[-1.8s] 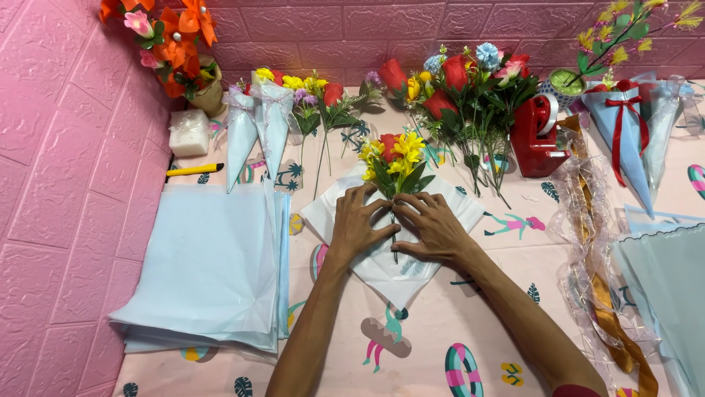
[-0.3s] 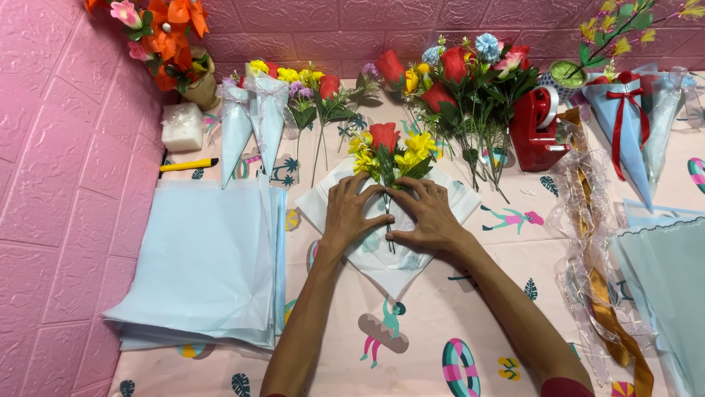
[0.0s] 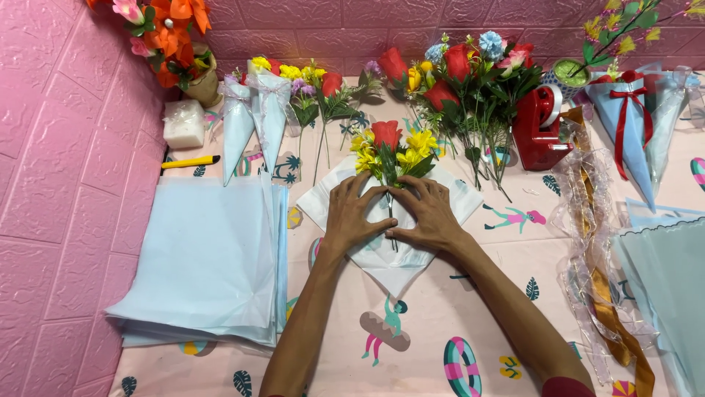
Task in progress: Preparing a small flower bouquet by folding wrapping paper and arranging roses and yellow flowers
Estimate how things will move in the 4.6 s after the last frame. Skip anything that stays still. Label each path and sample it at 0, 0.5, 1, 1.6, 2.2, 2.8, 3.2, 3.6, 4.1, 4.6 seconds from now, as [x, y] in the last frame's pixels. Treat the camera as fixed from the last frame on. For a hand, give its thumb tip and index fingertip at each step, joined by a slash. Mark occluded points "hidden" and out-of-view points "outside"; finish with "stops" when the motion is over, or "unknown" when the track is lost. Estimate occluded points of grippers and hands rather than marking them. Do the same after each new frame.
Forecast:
left hand: [398, 222]/[386, 189] [394, 211]/[383, 180] [388, 208]/[380, 194] [394, 224]/[380, 193] [393, 222]/[382, 204] [395, 237]/[394, 211] [394, 238]/[394, 213] [395, 239]/[393, 212] [398, 241]/[396, 214] [400, 242]/[398, 215]
right hand: [384, 233]/[387, 189] [382, 241]/[390, 194] [383, 245]/[387, 196] [383, 238]/[384, 194] [383, 246]/[384, 198] [385, 247]/[384, 198] [385, 247]/[383, 198] [386, 248]/[383, 200] [469, 165]/[471, 159] [561, 136]/[560, 139]

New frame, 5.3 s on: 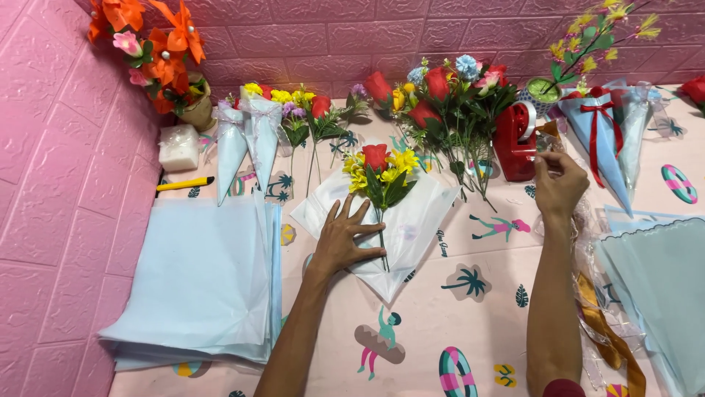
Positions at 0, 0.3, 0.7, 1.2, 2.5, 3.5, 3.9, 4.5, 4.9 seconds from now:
right hand: [538, 157]/[539, 153] [429, 202]/[429, 158] [385, 238]/[377, 216] [377, 241]/[376, 222] [386, 249]/[381, 244] [388, 244]/[382, 242] [389, 242]/[384, 244] [390, 241]/[381, 242] [391, 242]/[378, 240]

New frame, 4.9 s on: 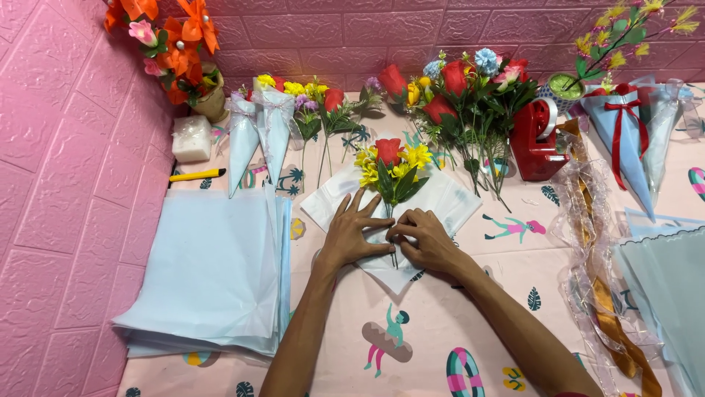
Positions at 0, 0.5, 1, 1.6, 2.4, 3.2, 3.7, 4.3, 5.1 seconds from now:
right hand: [402, 240]/[389, 238] [399, 239]/[387, 239] [395, 242]/[390, 235] [394, 239]/[395, 232] [392, 243]/[394, 232] [381, 238]/[395, 229] [394, 239]/[396, 230] [402, 292]/[405, 260] [401, 251]/[411, 255]

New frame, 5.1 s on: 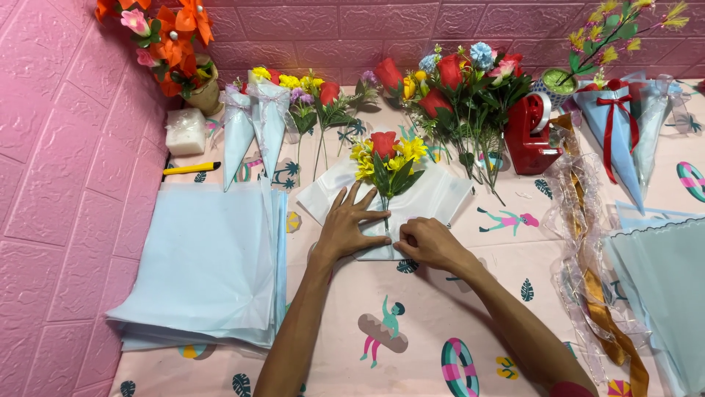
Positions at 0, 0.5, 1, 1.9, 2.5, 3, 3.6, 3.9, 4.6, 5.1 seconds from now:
left hand: [393, 241]/[391, 213] [393, 242]/[390, 213] [391, 248]/[391, 213] stops
right hand: [398, 243]/[407, 246] [389, 256]/[390, 235] [389, 258]/[388, 232] [425, 231]/[423, 206] [556, 142]/[552, 147] [555, 153]/[550, 162] [556, 173]/[551, 176] [492, 170]/[492, 164] [389, 230]/[387, 198] [385, 236]/[388, 200]

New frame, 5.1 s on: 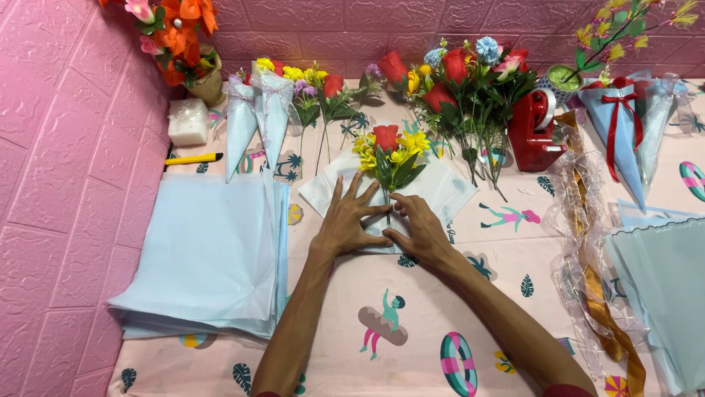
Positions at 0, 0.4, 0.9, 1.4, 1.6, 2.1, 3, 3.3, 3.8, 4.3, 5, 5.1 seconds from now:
right hand: [387, 230]/[390, 194] [386, 230]/[393, 194] [413, 206]/[411, 199] [405, 210]/[405, 207] [392, 224]/[391, 201] [392, 226]/[391, 205] [390, 232]/[388, 205] [392, 230]/[391, 201] [392, 226]/[394, 201] [399, 233]/[392, 235] [405, 229]/[390, 220] [405, 232]/[393, 231]

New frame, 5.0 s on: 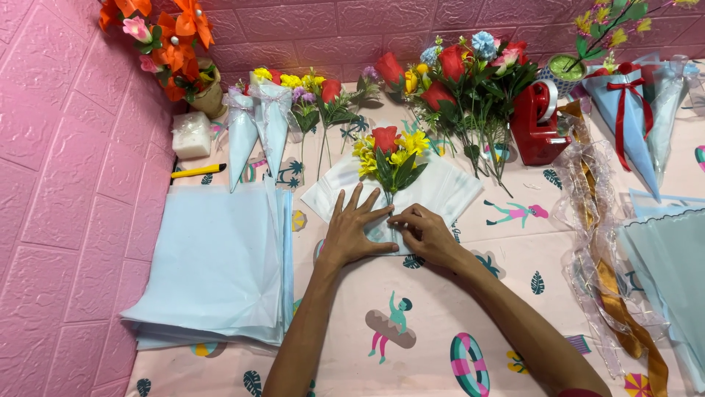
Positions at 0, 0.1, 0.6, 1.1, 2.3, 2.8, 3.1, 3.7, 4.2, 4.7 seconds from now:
left hand: [400, 250]/[395, 206] [400, 250]/[395, 206] [402, 250]/[395, 206] [401, 250]/[395, 206] [401, 248]/[395, 205] [388, 227]/[387, 205] [373, 258]/[386, 243] [386, 236]/[389, 231] [383, 216]/[373, 184] [389, 216]/[373, 184]
right hand: [407, 230]/[391, 222] [407, 233]/[395, 232] [406, 230]/[399, 226] [406, 229]/[398, 222] [406, 227]/[389, 218] [408, 230]/[395, 225] [405, 234]/[398, 228] [395, 253]/[389, 244] [394, 253]/[389, 253] [392, 244]/[391, 239]

